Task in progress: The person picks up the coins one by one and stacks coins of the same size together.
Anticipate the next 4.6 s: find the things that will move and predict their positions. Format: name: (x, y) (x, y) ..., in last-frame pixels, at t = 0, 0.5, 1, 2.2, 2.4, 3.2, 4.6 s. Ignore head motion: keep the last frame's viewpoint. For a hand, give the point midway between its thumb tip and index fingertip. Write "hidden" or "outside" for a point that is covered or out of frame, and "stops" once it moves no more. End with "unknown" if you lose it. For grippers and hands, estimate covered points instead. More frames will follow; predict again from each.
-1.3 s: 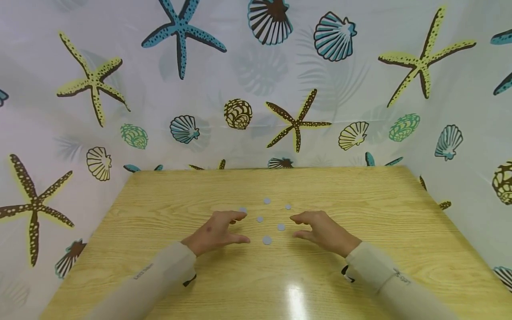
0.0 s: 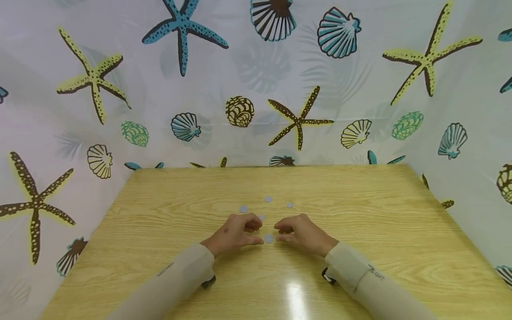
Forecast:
large pale blue coin: (269, 239) (269, 239) (268, 239) (247, 255) stops
left hand: (264, 230) (266, 233) (265, 234) (245, 246) (245, 245) (239, 211) (243, 207)
right hand: (276, 230) (273, 235) (271, 238) (250, 251) stops

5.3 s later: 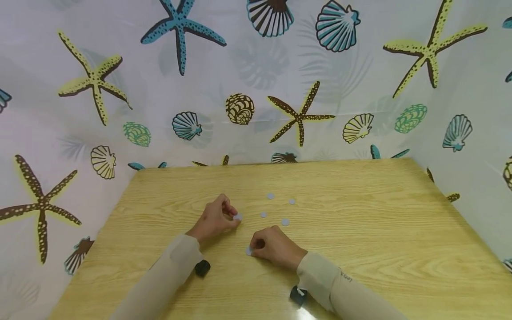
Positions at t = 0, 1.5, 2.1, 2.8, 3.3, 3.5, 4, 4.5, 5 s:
large pale blue coin: (238, 218) (246, 248) stops
left hand: (237, 214) (244, 241) (247, 242) (248, 242) (249, 242) (249, 242) (248, 242) (252, 245) (252, 245)
right hand: (252, 248) (252, 247) (253, 247) (255, 246) (256, 245) (255, 246) (261, 236) (274, 213) (279, 195)

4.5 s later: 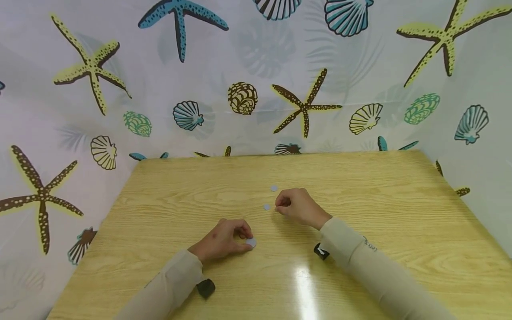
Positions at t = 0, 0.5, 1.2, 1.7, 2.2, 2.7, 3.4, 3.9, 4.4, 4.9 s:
medium pale blue coin: (274, 188) (274, 188) (274, 188) (272, 189) (272, 190) (274, 190) (285, 198) (284, 215) (283, 235) (283, 244)
right hand: (277, 207) (283, 189) (276, 186) (272, 187) (272, 189) (273, 188) (284, 196) (284, 212) (283, 232) (283, 241)

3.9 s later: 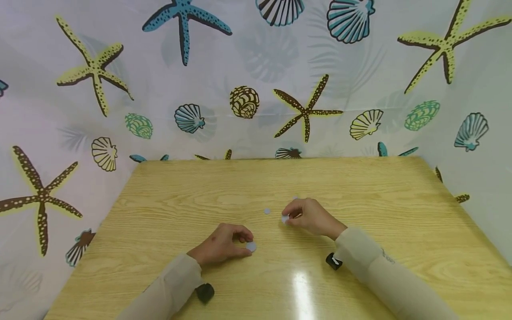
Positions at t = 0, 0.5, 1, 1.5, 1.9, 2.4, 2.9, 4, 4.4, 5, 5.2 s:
medium pale blue coin: (285, 219) (283, 239) (283, 248) stops
left hand: (255, 242) (255, 242) (255, 242) (255, 241) (258, 242) (272, 243) (280, 245) stops
right hand: (285, 216) (283, 236) (283, 245) (283, 247) (283, 247) (283, 247) (284, 249) (288, 243) (293, 226) (290, 215) (288, 214)

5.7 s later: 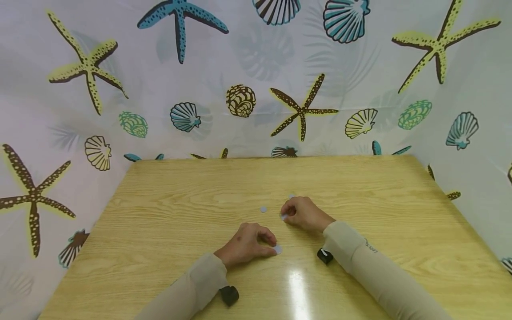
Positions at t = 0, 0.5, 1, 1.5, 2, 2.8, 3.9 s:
medium pale blue coin: (285, 218) (286, 220) (287, 221) (287, 225) (287, 233) (284, 245) (280, 251)
right hand: (283, 215) (284, 217) (286, 216) (287, 220) (286, 228) (285, 240) (282, 247)

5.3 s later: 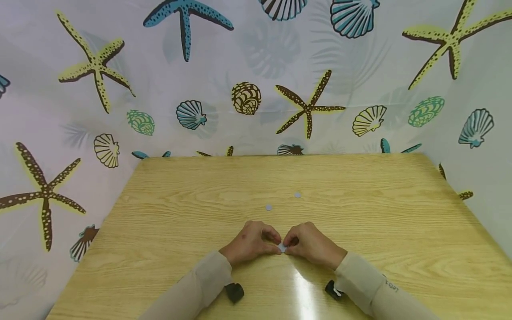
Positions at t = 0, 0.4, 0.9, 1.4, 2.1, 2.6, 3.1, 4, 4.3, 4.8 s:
small pale blue coin: (269, 207) (269, 207) (269, 207) (269, 207) (269, 207) (269, 207) (269, 207) (267, 208) (268, 211) (277, 217)
right hand: (284, 245) (284, 245) (284, 245) (283, 245) (286, 229) (278, 209) (270, 205) (267, 206) (269, 208) (278, 213)

